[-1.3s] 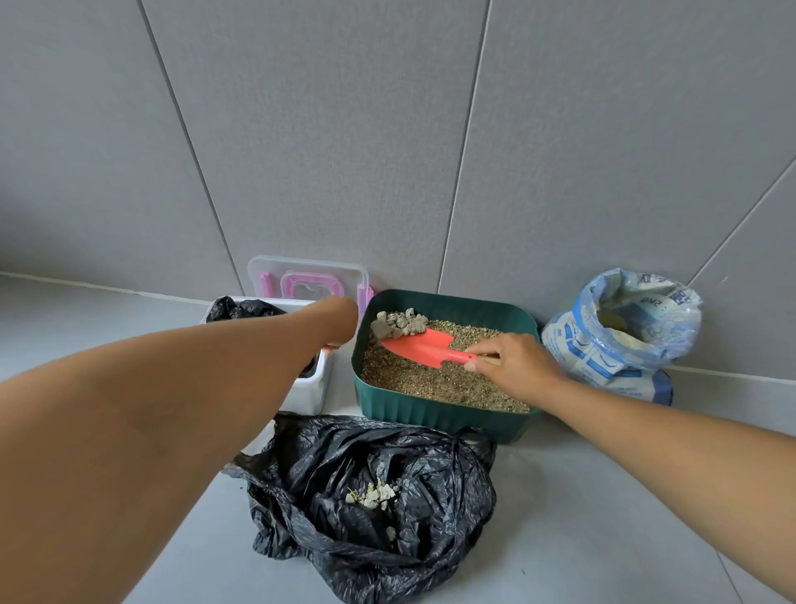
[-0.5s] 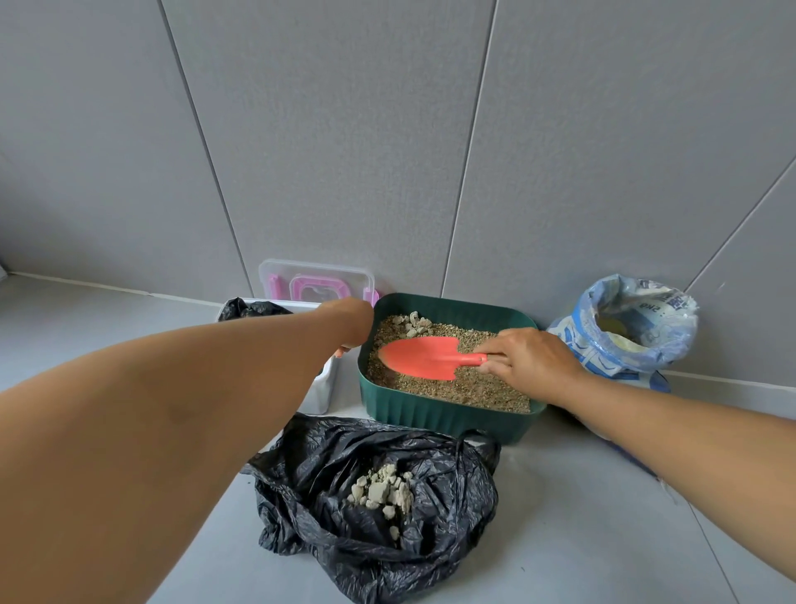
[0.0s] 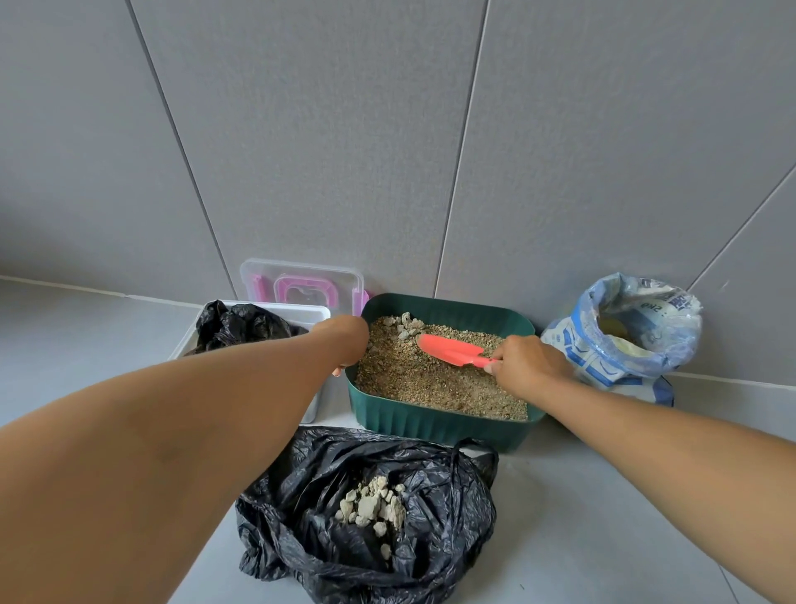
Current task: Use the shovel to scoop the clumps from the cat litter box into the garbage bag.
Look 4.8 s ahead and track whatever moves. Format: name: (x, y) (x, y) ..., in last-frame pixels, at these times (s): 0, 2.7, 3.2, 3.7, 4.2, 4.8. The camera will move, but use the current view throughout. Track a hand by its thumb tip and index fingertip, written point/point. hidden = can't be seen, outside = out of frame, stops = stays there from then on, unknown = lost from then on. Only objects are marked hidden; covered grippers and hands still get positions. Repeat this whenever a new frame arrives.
red shovel with wooden handle: (473, 356) (428, 401) (442, 368) (421, 365) (423, 355) (429, 345)
left hand: (343, 359)/(341, 354) (333, 354)/(331, 335) (340, 362)/(342, 348) (334, 359)/(337, 349) (334, 358)/(339, 348) (337, 351)/(343, 339)
right hand: (489, 364)/(496, 367) (458, 400)/(442, 385) (454, 364)/(452, 369) (433, 361)/(433, 368) (438, 354)/(442, 370) (436, 348)/(440, 351)

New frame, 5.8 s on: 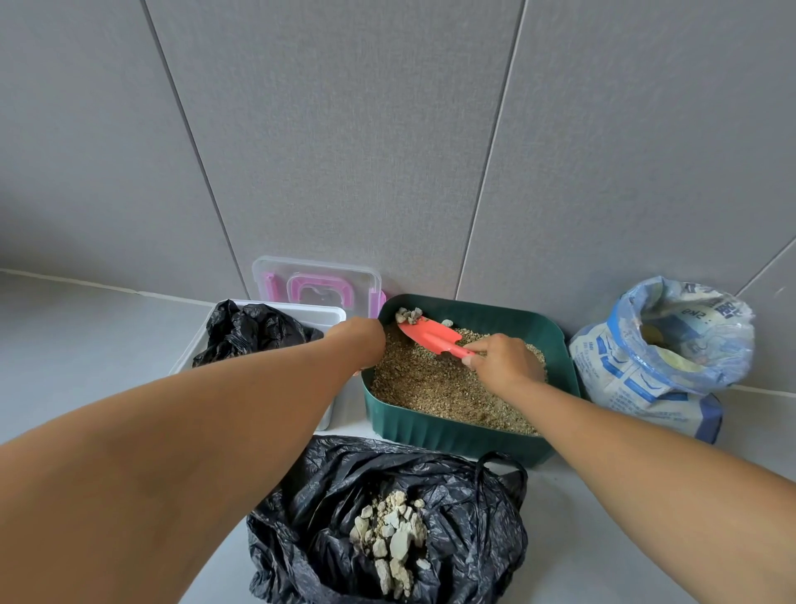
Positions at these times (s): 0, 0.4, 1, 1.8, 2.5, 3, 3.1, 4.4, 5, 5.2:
red shovel with wooden handle: (454, 346) (468, 339) (465, 414) (492, 360) (489, 361) (488, 361) (487, 361) (486, 348) (466, 357) (460, 379)
left hand: (354, 352)/(358, 339) (362, 349)/(355, 346) (345, 349)/(342, 339) (360, 350)/(363, 341) (358, 354)/(362, 344) (357, 356)/(361, 345) (357, 358)/(360, 346) (358, 362)/(361, 351) (346, 355)/(350, 351) (344, 338)/(349, 340)
right hand: (465, 353)/(462, 345) (487, 349)/(479, 336) (498, 415)/(481, 396) (502, 364)/(502, 368) (502, 365)/(499, 371) (498, 363)/(507, 382) (498, 364)/(508, 385) (503, 354)/(498, 347) (487, 363)/(476, 352) (488, 385)/(472, 367)

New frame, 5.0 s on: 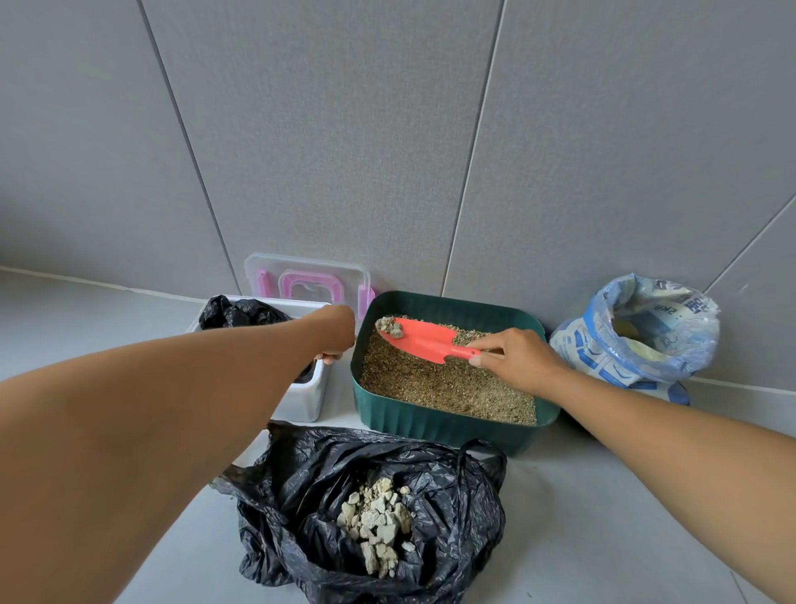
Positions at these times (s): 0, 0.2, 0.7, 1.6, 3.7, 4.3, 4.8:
red shovel with wooden handle: (450, 349) (443, 369) (479, 350) (468, 348) (452, 334) (460, 386) (510, 358)
left hand: (335, 348)/(340, 345) (333, 331)/(338, 334) (351, 351)/(346, 357) (351, 352)/(344, 350) (355, 348)/(351, 354) (354, 350)/(344, 359) (350, 352)/(342, 363)
right hand: (470, 355)/(460, 345) (469, 374)/(455, 357) (493, 350)/(494, 356) (486, 348)/(483, 347) (468, 340)/(466, 338) (486, 388)/(472, 373) (523, 356)/(536, 366)

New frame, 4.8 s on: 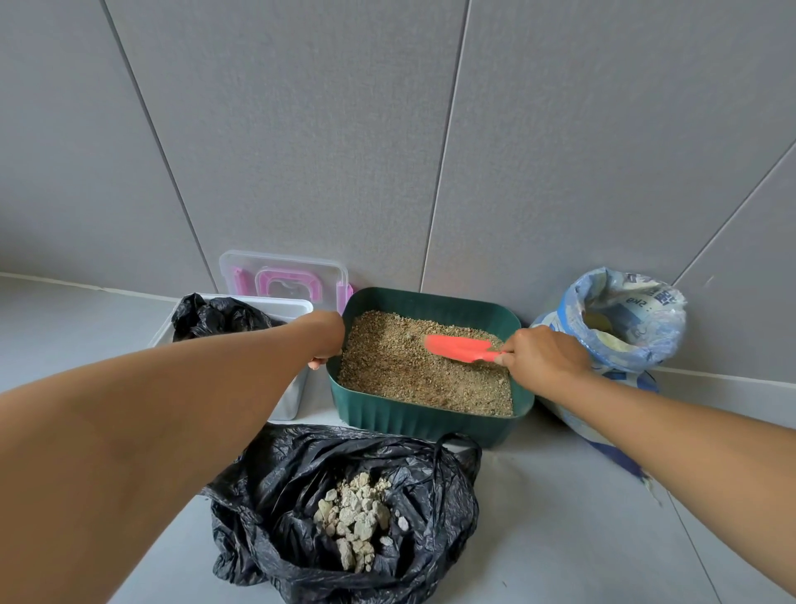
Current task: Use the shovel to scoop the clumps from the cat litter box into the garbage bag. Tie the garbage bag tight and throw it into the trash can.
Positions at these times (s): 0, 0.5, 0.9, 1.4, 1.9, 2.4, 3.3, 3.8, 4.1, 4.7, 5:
red shovel with wooden handle: (485, 352) (462, 355) (450, 346) (435, 338) (432, 332) (427, 346) (479, 379) (488, 388) (494, 393) stops
black plastic garbage bag: (346, 511) (346, 511) (346, 511) (346, 511) (346, 511) (346, 511) (346, 511) (346, 511) (352, 518) (358, 481) (366, 423)
left hand: (326, 349)/(318, 360) (329, 345)/(323, 351) (330, 344)/(325, 350) (331, 346)/(326, 349) (324, 355)/(318, 356) (323, 340)/(323, 319) (355, 374)/(328, 372) (310, 464)/(300, 427) (231, 561)/(302, 436) (334, 454)/(327, 431) (375, 340)/(386, 324)
right hand: (497, 350)/(510, 360) (475, 354)/(488, 363) (462, 348)/(476, 354) (447, 342)/(455, 346) (449, 338)/(448, 340) (449, 353)/(442, 343) (514, 409)/(502, 380) (435, 400)/(423, 374) (460, 536)/(391, 480) (422, 402)/(399, 404) (394, 340)/(378, 309)

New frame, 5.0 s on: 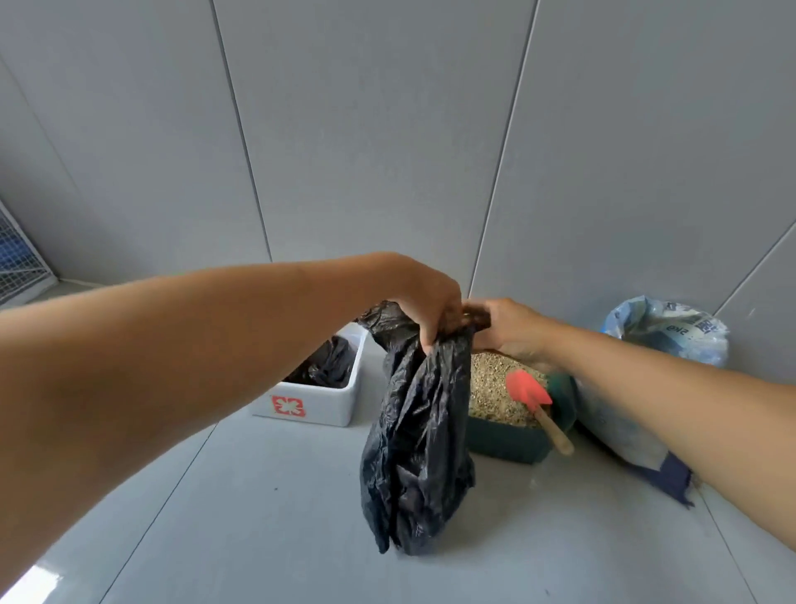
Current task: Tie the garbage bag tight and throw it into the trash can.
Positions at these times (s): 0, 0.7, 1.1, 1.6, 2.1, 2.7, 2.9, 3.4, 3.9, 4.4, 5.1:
black plastic garbage bag: (419, 430) (446, 342) (464, 327) (436, 340) (442, 316) (426, 309) (424, 296) (427, 272) (431, 295) (414, 303) (410, 313)
left hand: (436, 352)/(444, 339) (459, 266)/(472, 328) (488, 300)/(486, 310) (498, 291)/(470, 306) (449, 304)/(441, 302) (450, 285)/(449, 312) (448, 251)/(438, 278) (428, 244)/(413, 256) (437, 285)/(438, 307) (444, 278)/(433, 287) (430, 288)/(434, 308)
right hand: (452, 353)/(438, 326) (494, 222)/(498, 214) (498, 240)/(509, 250) (459, 305)/(453, 276) (470, 324)/(474, 310) (472, 245)/(449, 279) (447, 307)/(462, 306) (481, 301)/(483, 286) (493, 217)/(457, 250) (482, 238)/(461, 285) (453, 246)/(453, 275)

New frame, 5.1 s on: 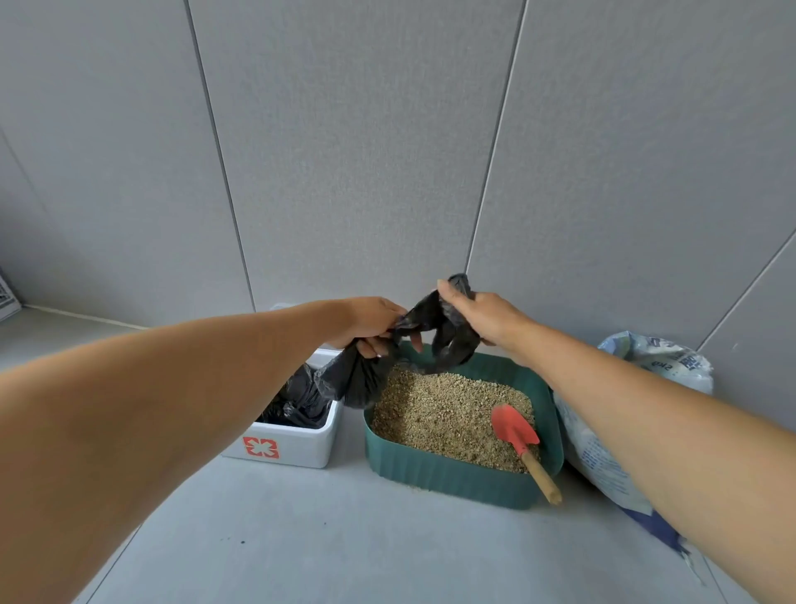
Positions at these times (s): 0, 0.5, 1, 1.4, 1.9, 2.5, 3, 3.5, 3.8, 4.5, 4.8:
black plastic garbage bag: (393, 346) (399, 320) (400, 302) (372, 293) (382, 280) (422, 335) (414, 329) (430, 328) (434, 323) (428, 329) (430, 330)
left hand: (412, 323)/(416, 344) (387, 315)/(383, 315) (368, 291)/(370, 293) (325, 278)/(329, 274) (361, 281)/(363, 272) (401, 302)/(420, 297) (410, 303)/(415, 310) (431, 303)/(429, 310) (447, 302)/(444, 303) (434, 299)/(422, 296) (431, 303)/(433, 296)
right hand: (435, 281)/(437, 309) (445, 315)/(467, 383) (441, 348)/(454, 343) (428, 342)/(434, 354) (404, 344)/(435, 375) (434, 304)/(444, 327) (417, 305)/(437, 295) (436, 300)/(446, 301) (452, 302)/(446, 296) (448, 308)/(450, 307) (450, 320)/(446, 307)

